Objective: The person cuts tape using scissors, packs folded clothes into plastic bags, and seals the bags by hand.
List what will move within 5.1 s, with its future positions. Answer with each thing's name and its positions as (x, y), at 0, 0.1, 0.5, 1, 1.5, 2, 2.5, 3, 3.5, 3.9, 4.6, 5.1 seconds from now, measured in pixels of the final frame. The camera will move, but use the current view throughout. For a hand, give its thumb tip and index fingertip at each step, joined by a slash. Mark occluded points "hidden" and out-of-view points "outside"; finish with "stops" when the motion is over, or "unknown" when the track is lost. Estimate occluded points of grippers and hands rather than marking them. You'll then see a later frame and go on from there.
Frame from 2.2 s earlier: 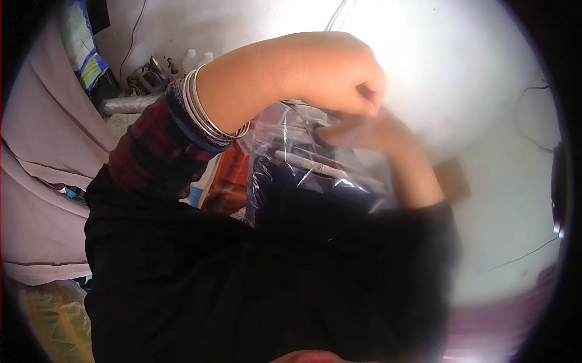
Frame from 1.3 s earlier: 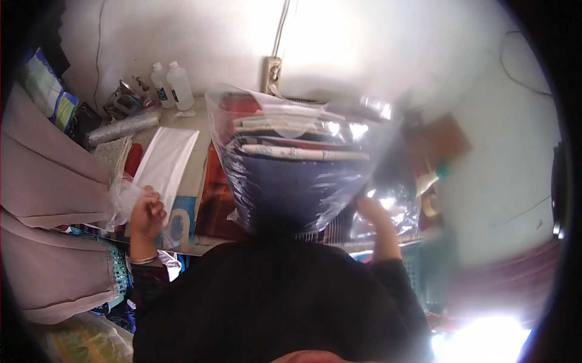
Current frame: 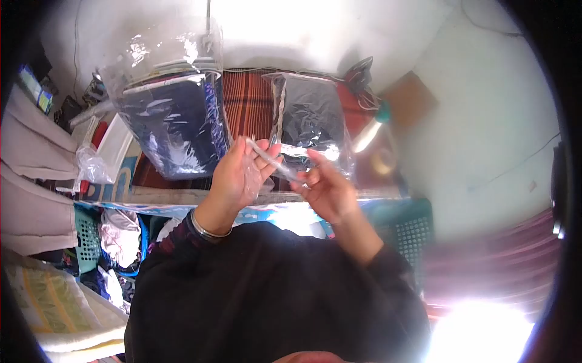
clear plastic bag of folded clothes with navy garment: (175, 118) (175, 118) (175, 118) (175, 118) (175, 118) (175, 118) (175, 118) (175, 118) (175, 118) (185, 118) (183, 110) (186, 114)
white spray bottle with green trigger: (370, 132) (370, 132) (370, 132) (370, 132) (370, 132) (370, 132) (370, 132) (370, 132) (389, 124) outside (218, 19) (406, 137)
scrap of clear plastic: (271, 163) (273, 177) (303, 156) (277, 165) (290, 190) (309, 197) hidden hidden hidden hidden hidden hidden
left hand: (238, 130)/(253, 136) (242, 132)/(251, 143) (306, 178)/(306, 147) (270, 176)/(270, 151) (282, 180)/(283, 169) (300, 195)/(306, 192) (276, 213)/(280, 211) (224, 197)/(228, 188) (84, 130)/(83, 113) (124, 71)/(126, 69) (100, 85)/(102, 75) (89, 91)/(88, 73)
right hand: (328, 162)/(311, 150) (308, 168)/(287, 161) (329, 129)/(310, 131) (279, 168)/(272, 157) (304, 188)/(296, 187) (319, 210)/(314, 199) (419, 246)/(429, 241) (386, 149)/(393, 146) (396, 90)/(397, 90) outside (187, 27)/(192, 24) (410, 92)/(413, 102)

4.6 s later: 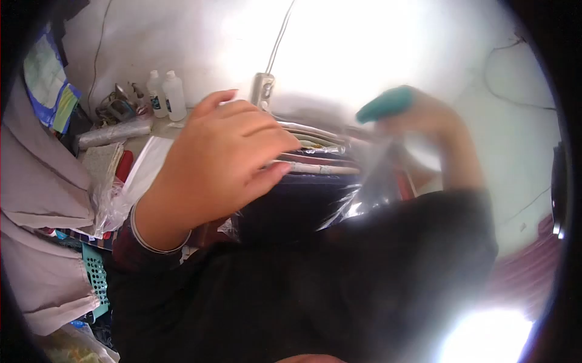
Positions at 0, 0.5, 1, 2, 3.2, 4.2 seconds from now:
clear plastic bag of folded clothes with navy garment: (298, 186) (278, 180) (273, 186) (290, 183) (284, 203) (279, 194)
white spray bottle with green trigger: (411, 136) (442, 206) (407, 189) (414, 186) stops
left hand: (279, 167)/(287, 151) (205, 147)/(207, 113) (236, 143)/(236, 111) (293, 152)/(284, 123) (308, 202)/(305, 168) (260, 191)/(256, 145)
right hand: (382, 127)/(371, 115) (451, 172)/(449, 177) (409, 178)/(411, 182) (327, 166)/(326, 138) (317, 152)/(312, 145) (304, 204)/(310, 166)

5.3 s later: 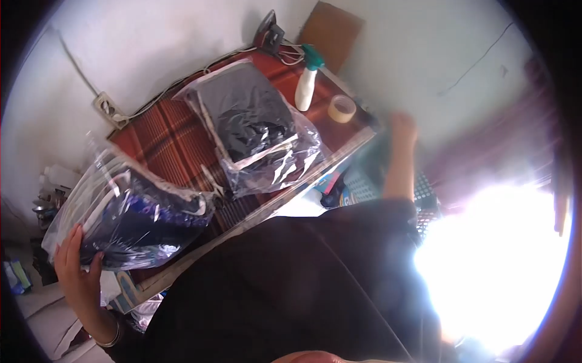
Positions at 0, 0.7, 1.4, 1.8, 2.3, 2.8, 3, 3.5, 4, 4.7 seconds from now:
clear plastic bag of folded clothes with navy garment: (132, 216) (145, 215) (101, 238) (80, 250) (81, 243) (80, 246) (81, 244) (76, 249) (85, 244) (83, 248)
left hand: (92, 258)/(77, 229) (84, 264)/(73, 234) (95, 259)/(76, 238) (92, 261)/(71, 244) (92, 262)/(73, 245) (91, 264)/(66, 245) (92, 265)/(73, 247) (93, 267)/(73, 251) stops
right hand: (389, 114)/(392, 114) (381, 124)/(383, 124) (272, 106)/(234, 101) (49, 232)/(62, 238) (75, 209)/(87, 228) (77, 214)/(88, 233) (77, 214)/(89, 234) (80, 224)/(68, 205) (100, 215)/(91, 218) (107, 253)/(84, 233)

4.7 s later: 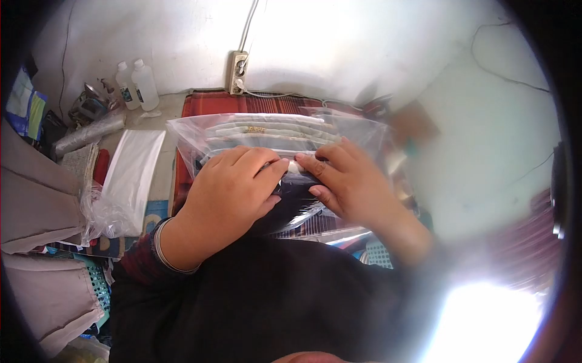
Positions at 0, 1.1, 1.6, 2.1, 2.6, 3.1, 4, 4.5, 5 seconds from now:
clear plastic bag of folded clothes with navy garment: (282, 168) (290, 160) (302, 158) (318, 170) (298, 162) (284, 159) (312, 167) (325, 182) (322, 183)
left hand: (271, 197)/(285, 166) (357, 186)/(340, 141) (366, 188)/(344, 146) (361, 187)/(360, 149) (327, 192)/(325, 147) (326, 190)/(320, 151) (321, 185)/(320, 151) (316, 194)/(311, 141) (320, 189)/(314, 141)
right hand: (313, 192)/(304, 157) (367, 136)/(366, 107) (368, 163)/(352, 130) (354, 174)/(332, 137) (380, 147)/(354, 111) (303, 101)/(305, 118) (381, 187)/(383, 171) (428, 218)/(428, 218) (424, 212)/(421, 217)

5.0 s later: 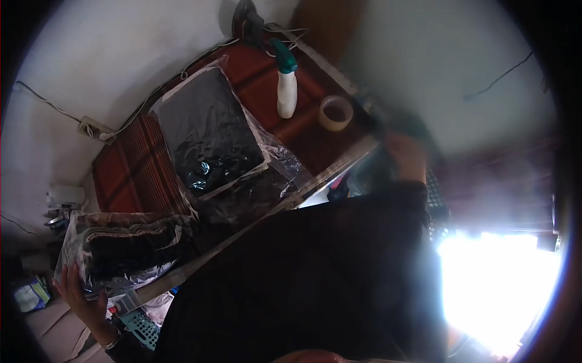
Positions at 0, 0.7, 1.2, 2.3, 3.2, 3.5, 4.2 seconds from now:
clear plastic bag of folded clothes with navy garment: (125, 252) (82, 280) (74, 285) stops
left hand: (101, 287)/(73, 264) (102, 297)/(70, 272) (93, 300)/(69, 282) (83, 292)/(67, 280) (83, 291)/(54, 275) (82, 291)/(51, 275) (81, 292)/(63, 279)
right hand: (389, 134)/(388, 140) (283, 145)/(273, 125) (68, 276)/(74, 273) (57, 281)/(65, 267) (66, 297)/(70, 280) (55, 274)/(63, 271) (47, 269)/(58, 263)

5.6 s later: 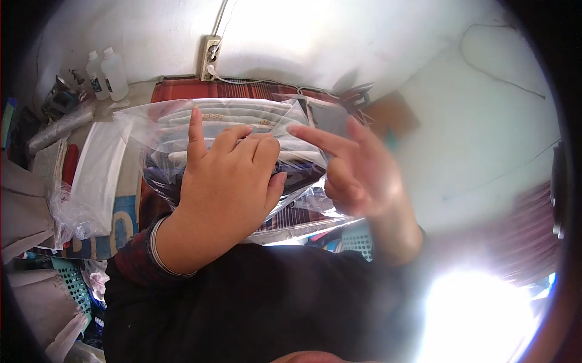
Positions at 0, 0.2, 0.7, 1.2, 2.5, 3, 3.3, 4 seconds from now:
clear plastic bag of folded clothes with navy garment: (236, 154) (238, 155) (244, 158) (249, 161) (301, 180) (280, 178) (330, 179) (251, 160)
left hand: (273, 174)/(273, 143) (272, 174)/(272, 143) (286, 189)/(288, 147) (289, 195)/(288, 152) (292, 177)/(286, 136) (262, 183)/(264, 137) (340, 188)/(304, 131) (310, 203)/(289, 145)
right hand: (352, 114)/(292, 130) (362, 137)/(308, 151) (362, 154)/(312, 168) (414, 169)/(367, 148) (411, 204)/(412, 206) (390, 195)/(390, 194) (423, 190)/(422, 190) (360, 158)/(349, 149)

